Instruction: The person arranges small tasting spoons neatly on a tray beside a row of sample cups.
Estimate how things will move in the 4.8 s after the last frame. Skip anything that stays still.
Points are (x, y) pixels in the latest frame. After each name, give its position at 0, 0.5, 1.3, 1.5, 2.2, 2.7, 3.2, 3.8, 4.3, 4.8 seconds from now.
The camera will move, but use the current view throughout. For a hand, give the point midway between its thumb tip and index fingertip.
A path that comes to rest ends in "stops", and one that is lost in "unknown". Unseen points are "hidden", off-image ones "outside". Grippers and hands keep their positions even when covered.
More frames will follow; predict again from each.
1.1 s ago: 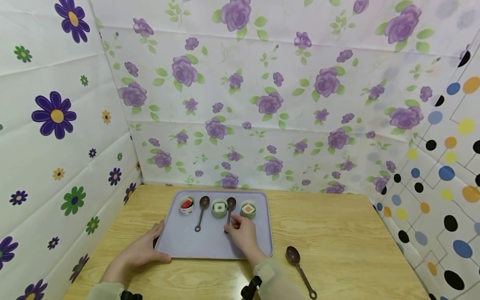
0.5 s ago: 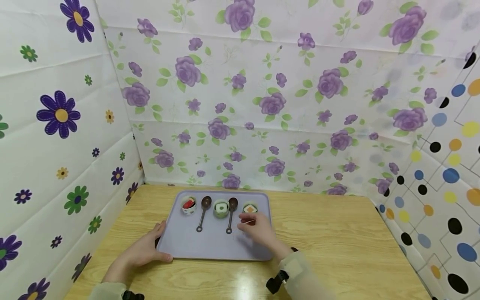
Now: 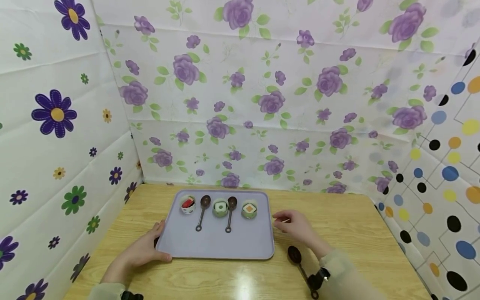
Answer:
dark brown tasting spoon: (301, 268) (301, 268) (301, 268) (301, 268) (300, 267) (299, 265) (299, 263) (300, 256) (297, 252) (294, 245)
right hand: (270, 218) (295, 237) (302, 265) (300, 268) (299, 271) (299, 270) (299, 269) (297, 261) (295, 256) (291, 249)

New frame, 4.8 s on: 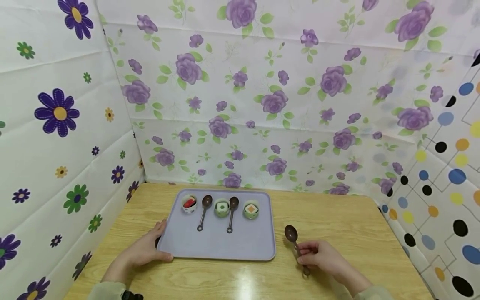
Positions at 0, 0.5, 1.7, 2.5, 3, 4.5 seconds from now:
dark brown tasting spoon: (295, 247) (287, 239) (273, 223) (267, 214) (265, 211) hidden
right hand: (293, 251) (284, 244) (269, 226) (262, 217) (260, 214) unknown

